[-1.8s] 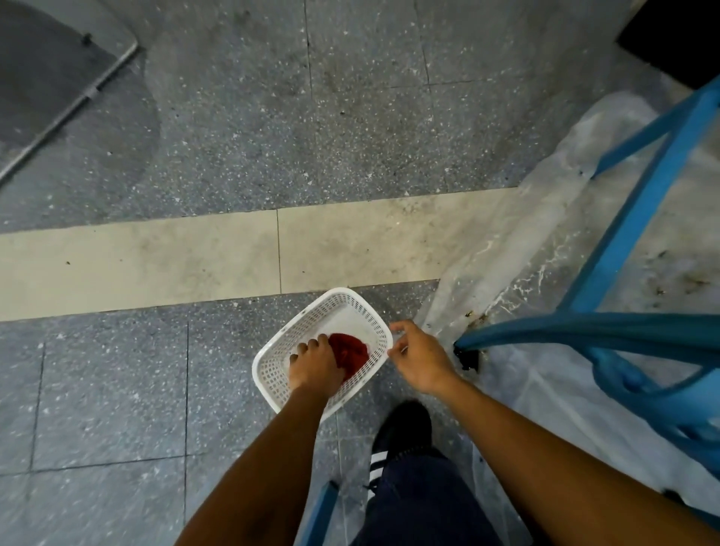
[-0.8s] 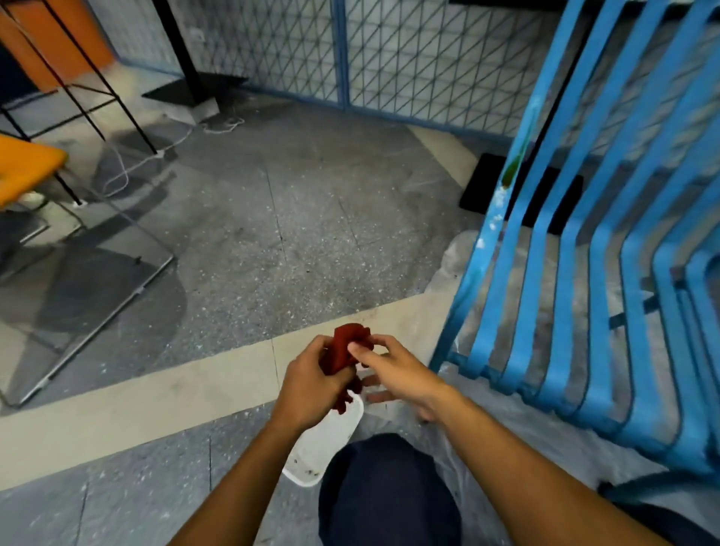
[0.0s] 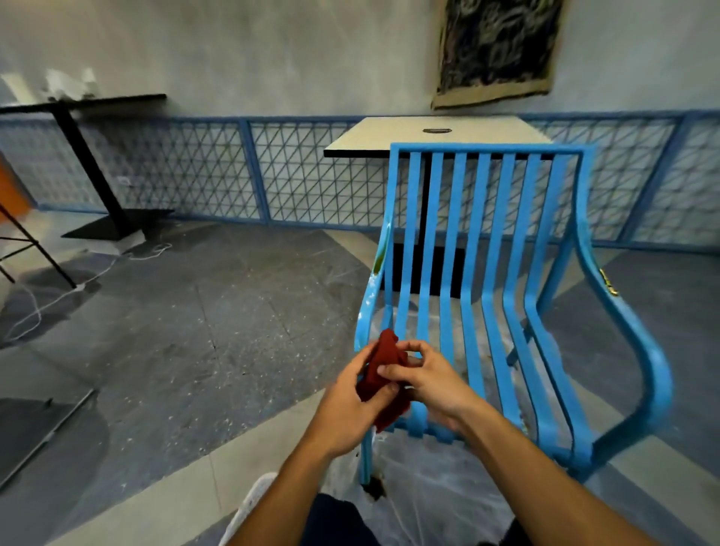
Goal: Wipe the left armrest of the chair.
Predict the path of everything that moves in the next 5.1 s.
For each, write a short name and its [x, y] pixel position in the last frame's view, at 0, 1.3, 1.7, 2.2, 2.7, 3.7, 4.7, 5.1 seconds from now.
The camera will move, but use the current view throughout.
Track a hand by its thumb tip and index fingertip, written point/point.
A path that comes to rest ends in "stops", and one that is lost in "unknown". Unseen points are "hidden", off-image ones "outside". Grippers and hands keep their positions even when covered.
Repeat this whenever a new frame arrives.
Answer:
red rag: [385, 375] [377, 309] [409, 310] [345, 309] [371, 292] [362, 281] [379, 268] [379, 273]
left hand: [395, 385]/[383, 341] [376, 329]/[368, 299] [400, 320]/[407, 293] [345, 308]/[352, 300] [367, 304]/[366, 280] [358, 287]/[361, 279] [371, 274]/[377, 258] [374, 285]/[375, 261]
right hand: [377, 375]/[389, 352] [384, 362]/[372, 343] [396, 360]/[381, 349] [382, 355]/[372, 336] [380, 354]/[370, 334] [380, 330]/[374, 311] [388, 321]/[376, 304] [386, 322]/[378, 302]

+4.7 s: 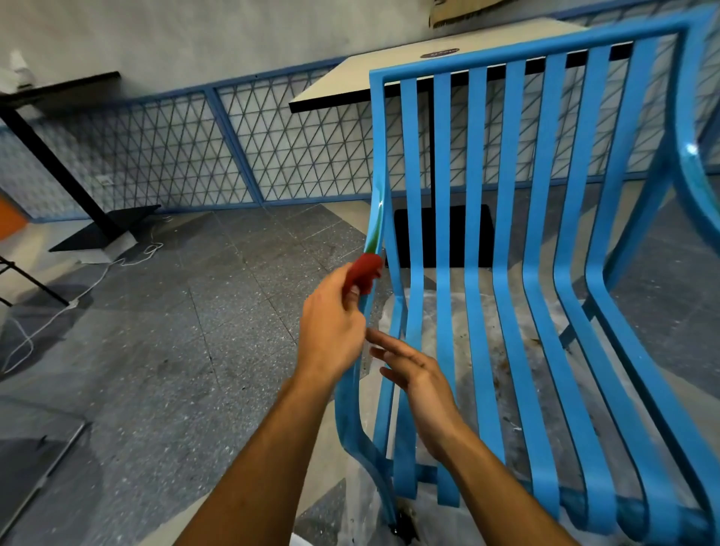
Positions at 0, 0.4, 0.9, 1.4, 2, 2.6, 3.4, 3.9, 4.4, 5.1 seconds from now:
red rag: [363, 272] [367, 276] [361, 259] [371, 239] [372, 294] [371, 274] [397, 268] [395, 252] [364, 295] [322, 308]
left hand: [351, 285]/[359, 257] [361, 297]/[360, 258] [351, 268]/[360, 245] [356, 251]/[370, 225] [353, 296]/[381, 284] [354, 285]/[372, 261] [378, 271]/[399, 260] [381, 251]/[399, 242] [355, 293]/[381, 283] [316, 309]/[337, 288]
right hand: [387, 355]/[365, 331] [383, 358]/[368, 325] [384, 361]/[366, 327] [384, 361]/[366, 326] [399, 351]/[380, 326] [386, 350]/[373, 327] [412, 340]/[374, 350] [425, 334]/[375, 346] [438, 328]/[385, 339] [426, 306]/[400, 311]

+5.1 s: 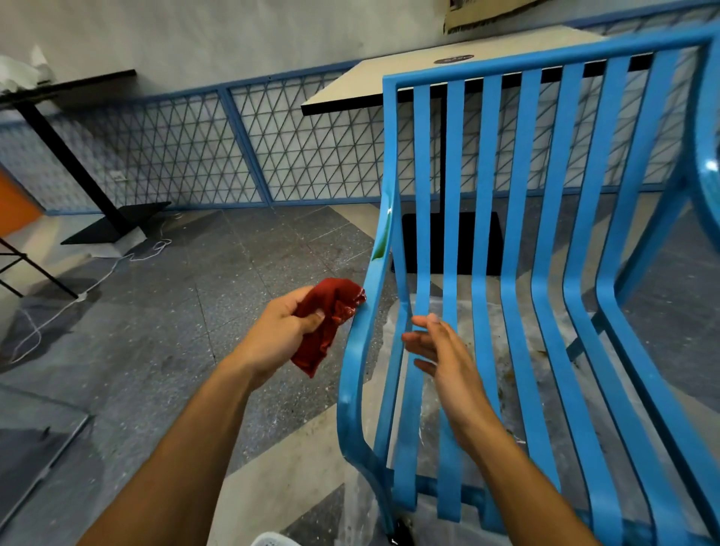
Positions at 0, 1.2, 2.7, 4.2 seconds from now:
red rag: [327, 315] [391, 279] [395, 214] [391, 235]
left hand: [321, 315]/[343, 296] [430, 292]/[393, 244] [387, 217]/[396, 203] [383, 240]/[391, 228]
right hand: [432, 317]/[406, 321] [390, 266]/[390, 267] [378, 282]/[369, 280] [366, 298]/[387, 308]

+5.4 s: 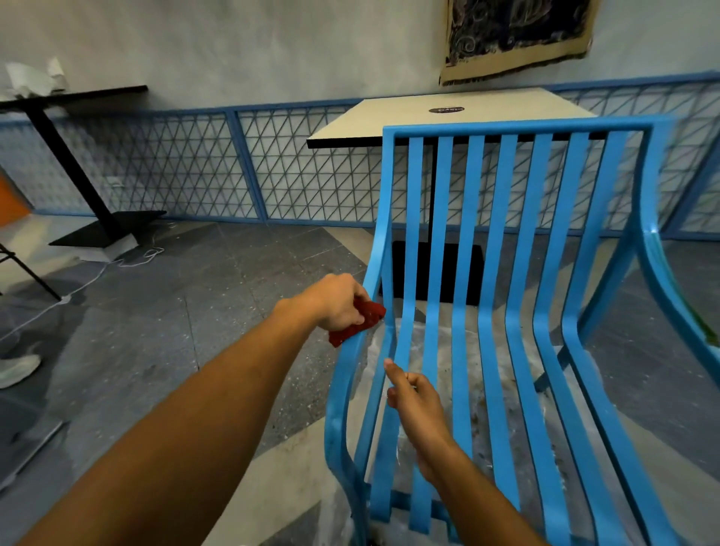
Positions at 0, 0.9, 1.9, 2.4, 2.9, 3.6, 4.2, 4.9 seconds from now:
red rag: [359, 319] [293, 425] [320, 401] [331, 466] [376, 358] [333, 366] [330, 467] [327, 461]
left hand: [362, 317]/[370, 306] [296, 427]/[295, 401] [316, 421]/[314, 389] [318, 499]/[333, 458] [366, 362]/[378, 337] [386, 382]/[385, 369] [375, 491]/[377, 472] [370, 474]/[375, 448]
right hand: [388, 358]/[394, 388] [421, 428]/[383, 454] [405, 395]/[359, 422] [408, 392]/[355, 416] [422, 390]/[366, 413] [442, 389]/[389, 413] [448, 390]/[393, 409] [448, 390]/[394, 408]

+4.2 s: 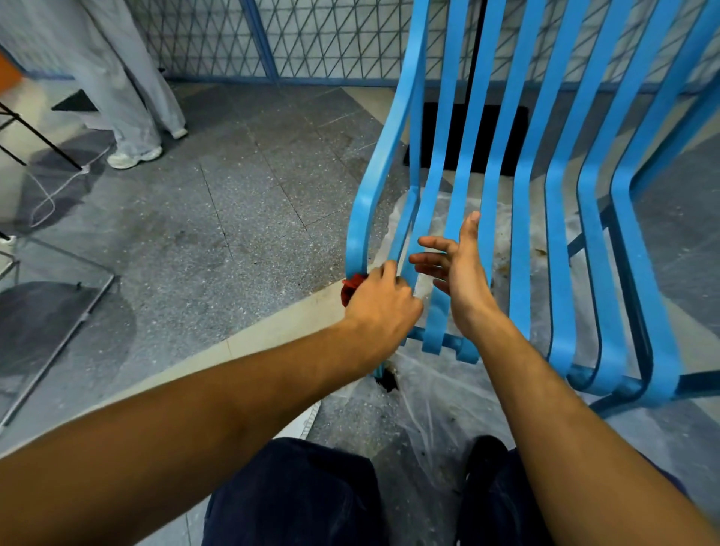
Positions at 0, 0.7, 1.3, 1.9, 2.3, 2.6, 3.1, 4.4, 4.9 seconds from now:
red rag: [351, 289] [348, 285] [360, 336] [373, 338] [368, 324] [362, 320] [364, 327] [384, 380] [383, 377]
left hand: [394, 309]/[396, 296] [389, 296]/[395, 277] [369, 344]/[361, 326] [370, 337]/[377, 332] [364, 325]/[360, 311] [358, 317]/[350, 303] [362, 327]/[353, 315] [377, 376]/[385, 381] [370, 370]/[381, 369]
right hand: [478, 216]/[416, 241] [478, 216]/[416, 241] [452, 218]/[391, 248] [412, 234]/[360, 265] [407, 230]/[355, 266] [406, 229]/[355, 267] [410, 234]/[361, 267] [426, 234]/[372, 269] [427, 234]/[373, 269]

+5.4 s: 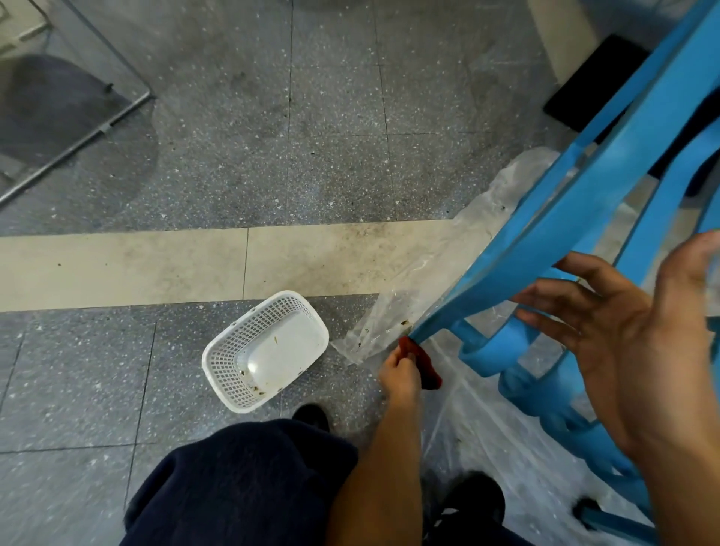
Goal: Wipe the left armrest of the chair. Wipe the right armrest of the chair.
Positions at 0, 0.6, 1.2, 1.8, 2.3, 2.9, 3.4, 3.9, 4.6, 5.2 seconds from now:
red rag: [421, 362] [431, 352] [446, 337] [448, 331] [478, 320] [534, 366] outside hidden outside hidden
left hand: [410, 359]/[414, 348] [425, 348]/[419, 330] [442, 335]/[435, 309] [447, 327]/[440, 300] [478, 322]/[471, 288] [555, 363]/[548, 283] outside unknown
right hand: [699, 245]/[539, 269] [700, 245]/[531, 260] [685, 244]/[511, 268] [698, 245]/[510, 264] [692, 245]/[514, 266] [676, 418]/[614, 362] outside unknown

